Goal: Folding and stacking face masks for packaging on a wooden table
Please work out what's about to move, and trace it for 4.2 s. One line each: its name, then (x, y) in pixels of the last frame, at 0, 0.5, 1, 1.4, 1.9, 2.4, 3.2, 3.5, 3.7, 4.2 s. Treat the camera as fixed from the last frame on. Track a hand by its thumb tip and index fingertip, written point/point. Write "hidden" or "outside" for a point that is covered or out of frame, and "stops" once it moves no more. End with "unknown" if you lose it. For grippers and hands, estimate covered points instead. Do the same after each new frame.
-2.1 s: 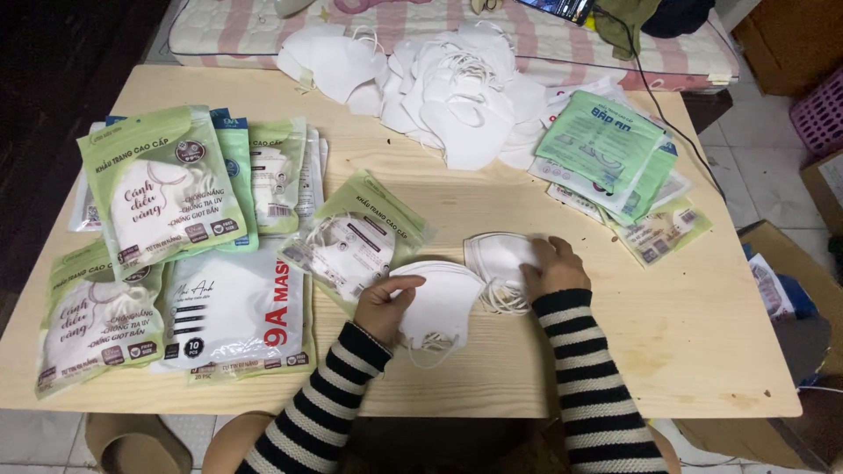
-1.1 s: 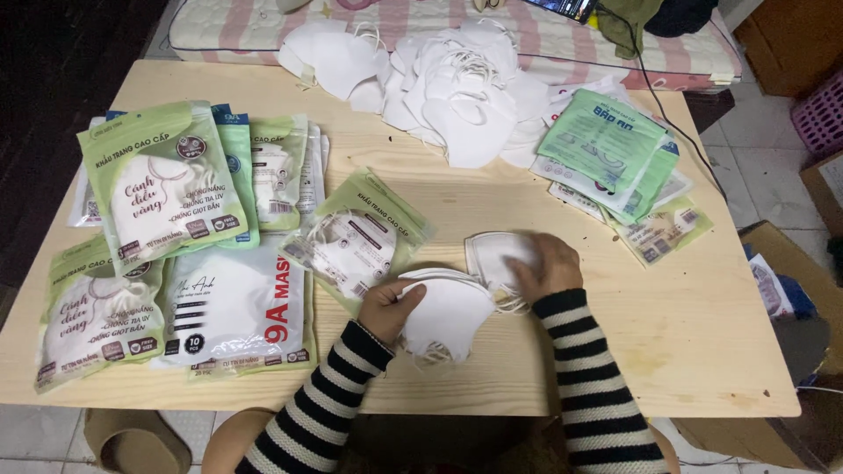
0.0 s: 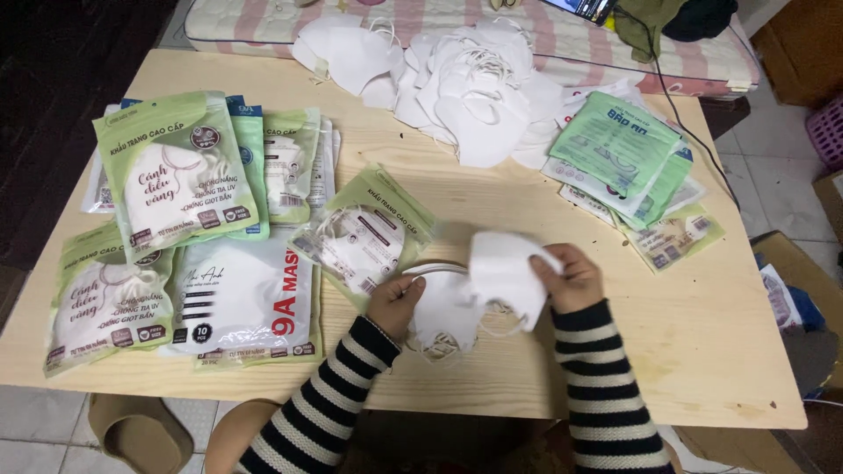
white folded face mask: (508, 274) (454, 306) hidden hidden hidden hidden hidden hidden hidden hidden
white folded face mask: hidden (514, 257) (514, 257) (512, 262) (460, 302) hidden hidden hidden hidden hidden
white folded face mask: hidden hidden hidden hidden (514, 256) (514, 256) (513, 260) (509, 265) (465, 300) hidden
right hand: (531, 256)/(538, 251) (490, 267)/(493, 260) (521, 268)/(550, 231) (523, 259)/(538, 247) (469, 293)/(482, 281) (515, 260)/(543, 231) (546, 244)/(549, 246) (543, 255)/(548, 246) (497, 278)/(499, 271) (520, 251)/(534, 238)

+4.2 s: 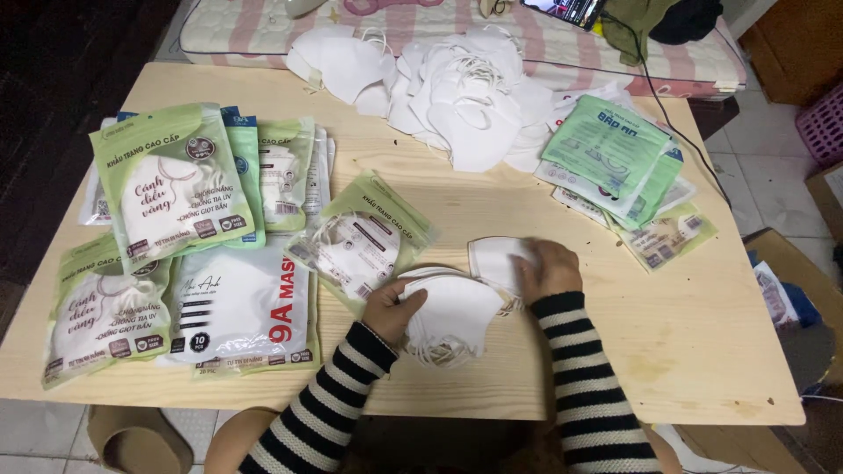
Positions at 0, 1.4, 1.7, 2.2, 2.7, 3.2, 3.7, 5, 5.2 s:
white folded face mask: (502, 262) (459, 307) hidden hidden hidden hidden hidden hidden hidden
white folded face mask: hidden (497, 260) (497, 260) (498, 261) (497, 276) (448, 302) hidden hidden hidden
white folded face mask: hidden hidden hidden hidden hidden (508, 259) (501, 262) (446, 301) hidden
right hand: (515, 254)/(529, 241) (510, 264)/(515, 257) (508, 268)/(537, 235) (512, 265)/(515, 261) (518, 271)/(519, 265) (466, 297)/(465, 289) (520, 274)/(525, 264) (472, 294)/(469, 288) (511, 274)/(516, 264)

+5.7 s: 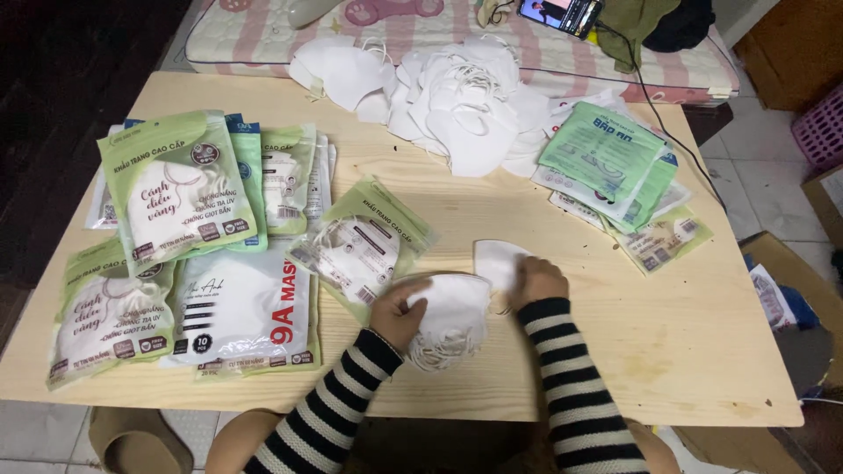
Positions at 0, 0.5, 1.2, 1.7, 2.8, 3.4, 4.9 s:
stack of white face masks: (448, 317) (448, 324) (428, 333) (524, 288) (544, 255) stops
bundle of white face masks: hidden hidden (391, 260) (429, 297) (438, 312) (459, 322) (454, 320)
white folded face mask: (499, 265) (456, 301) hidden hidden hidden hidden hidden
white folded face mask: hidden hidden hidden hidden (487, 318) (464, 322) hidden
left hand: (426, 299)/(430, 278) (428, 285)/(435, 299) (361, 261)/(377, 263) (403, 275)/(417, 269) (425, 285)/(436, 283) (437, 295)/(450, 296) (428, 286)/(441, 289)
right hand: (512, 284)/(522, 268) (480, 296)/(483, 293) (422, 336)/(427, 298) (501, 306)/(505, 273) (504, 296)/(509, 287) (480, 293)/(483, 286) (485, 303)/(492, 296)

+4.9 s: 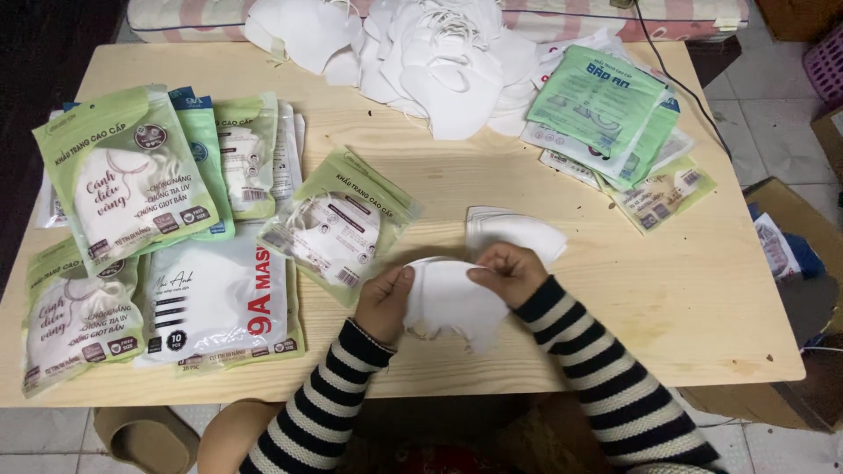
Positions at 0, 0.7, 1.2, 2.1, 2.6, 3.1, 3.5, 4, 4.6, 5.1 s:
white folded face mask: (462, 299) (444, 297) hidden hidden hidden hidden hidden hidden hidden hidden
white folded face mask: hidden (506, 243) (509, 245) (451, 298) hidden hidden hidden hidden hidden hidden
white folded face mask: hidden hidden hidden hidden (507, 244) (514, 253) (478, 294) (451, 296) hidden hidden
right hand: (471, 275)/(478, 268) (509, 245)/(523, 210) (520, 235)/(526, 223) (477, 263)/(479, 251) (514, 246)/(531, 213) (532, 233)/(540, 220) (496, 267)/(501, 253) (464, 269)/(473, 261) (467, 273)/(470, 267) (513, 245)/(527, 208)

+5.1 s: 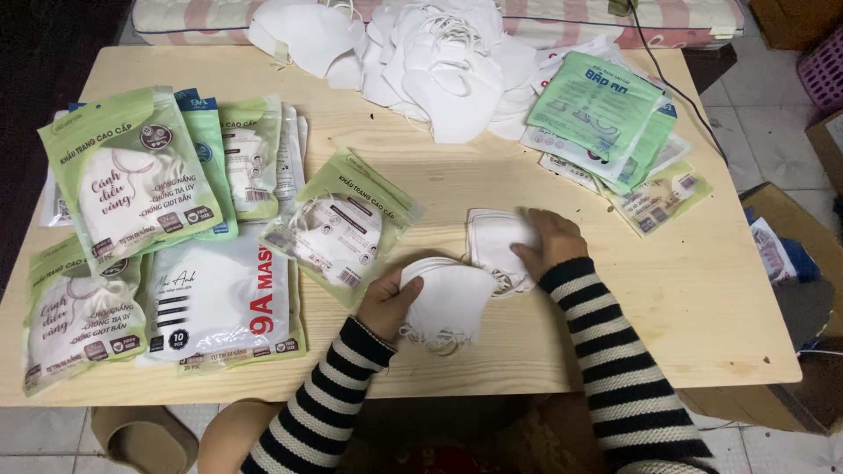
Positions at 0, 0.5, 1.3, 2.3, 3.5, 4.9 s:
white folded face mask: (504, 245) (506, 249) (444, 297) hidden hidden hidden
white folded face mask: hidden hidden (508, 246) (462, 292) hidden hidden
left hand: (422, 274)/(430, 273) (418, 274)/(426, 269) (413, 269)/(422, 270) (414, 265)/(423, 266) (408, 259)/(421, 264) (413, 268)/(419, 260)
right hand: (513, 247)/(528, 211) (525, 232)/(536, 219) (522, 252)/(530, 229) (479, 280)/(486, 271) (464, 280)/(469, 271) (526, 237)/(536, 225)

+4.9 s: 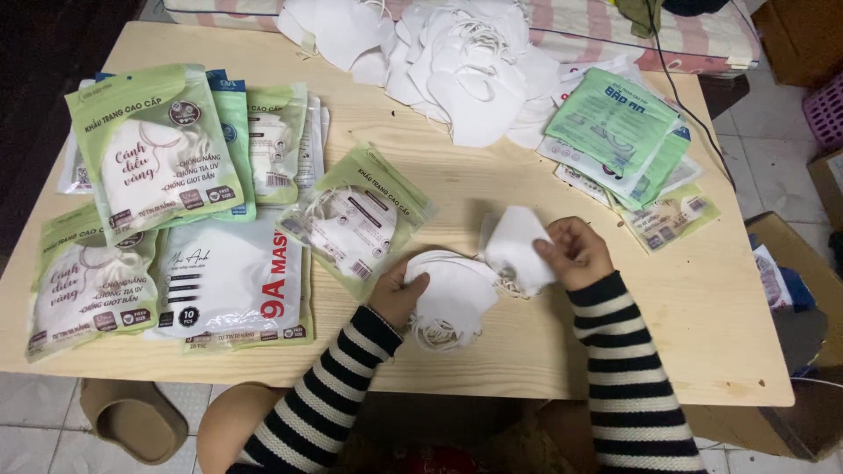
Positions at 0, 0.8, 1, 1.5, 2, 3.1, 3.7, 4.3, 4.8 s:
bundle of white face masks: (450, 298) (448, 297) (456, 302) (455, 296) (454, 294) (473, 298) (459, 294) (448, 315) (460, 320)
white folded face mask: (519, 248) (452, 290) hidden hidden hidden hidden hidden hidden hidden
left hand: (427, 266)/(433, 258) (449, 272)/(444, 249) (450, 275)/(450, 247) (439, 277)/(443, 261) (434, 276)/(442, 247) (418, 290)/(434, 276) (424, 284)/(437, 261) (444, 295)/(451, 283) (450, 310)/(451, 280)
right hand: (540, 245)/(550, 234) (456, 284)/(464, 269) (490, 259)/(489, 246) (547, 245)/(542, 237) (578, 238)/(578, 232) (507, 262)/(490, 256) (480, 275)/(473, 269) (471, 310)/(457, 299) (476, 311)/(478, 284)

